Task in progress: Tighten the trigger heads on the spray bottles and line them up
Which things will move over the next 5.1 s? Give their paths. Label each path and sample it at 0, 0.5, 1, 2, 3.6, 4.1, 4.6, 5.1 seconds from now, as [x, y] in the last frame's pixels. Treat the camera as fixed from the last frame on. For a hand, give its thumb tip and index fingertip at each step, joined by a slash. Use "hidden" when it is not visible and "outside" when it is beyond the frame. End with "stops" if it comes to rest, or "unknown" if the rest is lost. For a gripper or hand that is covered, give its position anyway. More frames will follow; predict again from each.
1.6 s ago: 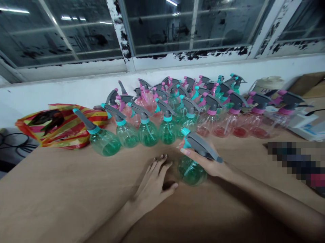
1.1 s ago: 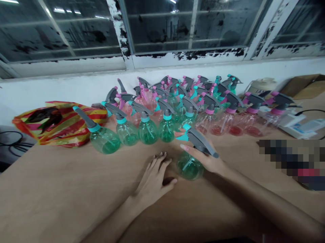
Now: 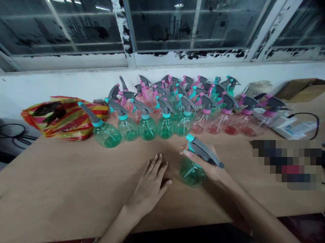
green spray bottle with grey and teal trigger: [193, 165] [194, 163] [194, 162] [194, 162] [193, 162] [181, 168] [169, 174] [157, 180]
right hand: [186, 154]/[185, 151] [186, 156]/[180, 142] [186, 156]/[180, 143] [185, 156]/[179, 146] [184, 159]/[178, 144] unknown

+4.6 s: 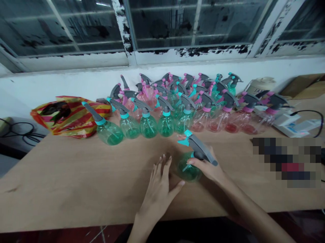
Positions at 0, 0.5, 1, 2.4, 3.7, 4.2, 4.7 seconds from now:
green spray bottle with grey and teal trigger: [169, 168] [159, 173] [79, 168] hidden [85, 131] stops
green spray bottle with grey and teal trigger: [107, 129] [107, 129] [107, 129] [122, 157] [189, 168] [189, 157] [188, 155]
left hand: [180, 181]/[172, 157] [171, 182]/[158, 160] [95, 171]/[86, 161] unknown

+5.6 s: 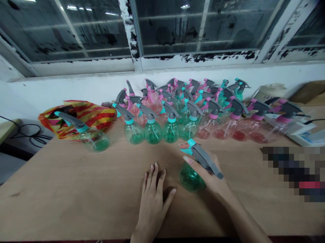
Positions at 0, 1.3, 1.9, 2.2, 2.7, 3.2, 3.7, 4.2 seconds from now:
green spray bottle with grey and teal trigger: [194, 169] [192, 171] [190, 172] [189, 172] [184, 172] stops
right hand: [186, 159]/[182, 149] [185, 158]/[183, 153] [183, 161]/[181, 149] [183, 160]/[179, 148] [176, 161]/[172, 151] [177, 160]/[175, 159] [176, 162]/[172, 151] [176, 164]/[172, 145]

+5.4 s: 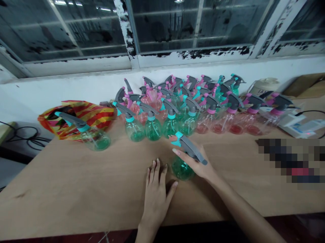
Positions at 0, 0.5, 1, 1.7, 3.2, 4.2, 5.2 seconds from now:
green spray bottle with grey and teal trigger: [184, 161] [184, 160] [184, 160] [181, 150] [173, 156] [113, 140] [111, 136]
right hand: [175, 152]/[171, 140] [176, 151]/[172, 140] [175, 153]/[170, 141] [176, 141]/[170, 133] [164, 147]/[163, 138] [148, 163]/[149, 159] [125, 129]/[134, 125]

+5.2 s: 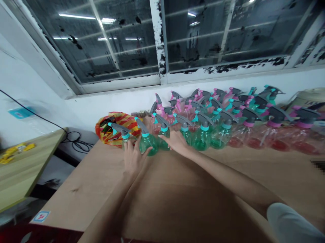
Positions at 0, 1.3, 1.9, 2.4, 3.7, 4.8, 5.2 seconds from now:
green spray bottle with grey and teal trigger: [164, 136] [208, 184] [251, 187] [245, 172] [233, 165] [231, 165] [229, 167]
left hand: [150, 145]/[142, 136] [213, 200]/[200, 171] [253, 214]/[234, 173] [205, 187]/[199, 168] [204, 187]/[199, 170] stops
right hand: [160, 136]/[166, 132] [211, 195]/[215, 170] [251, 174]/[242, 159] [237, 160]/[230, 150] [224, 153]/[221, 152] [222, 154]/[217, 145] [222, 152]/[217, 150]

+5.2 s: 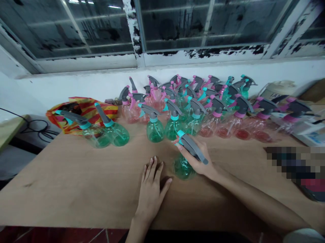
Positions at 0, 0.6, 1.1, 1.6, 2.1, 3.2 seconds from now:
green spray bottle with grey and teal trigger: [185, 160] [181, 163] stops
right hand: [179, 146]/[175, 144] [173, 154]/[169, 143] [169, 165]/[165, 144] unknown

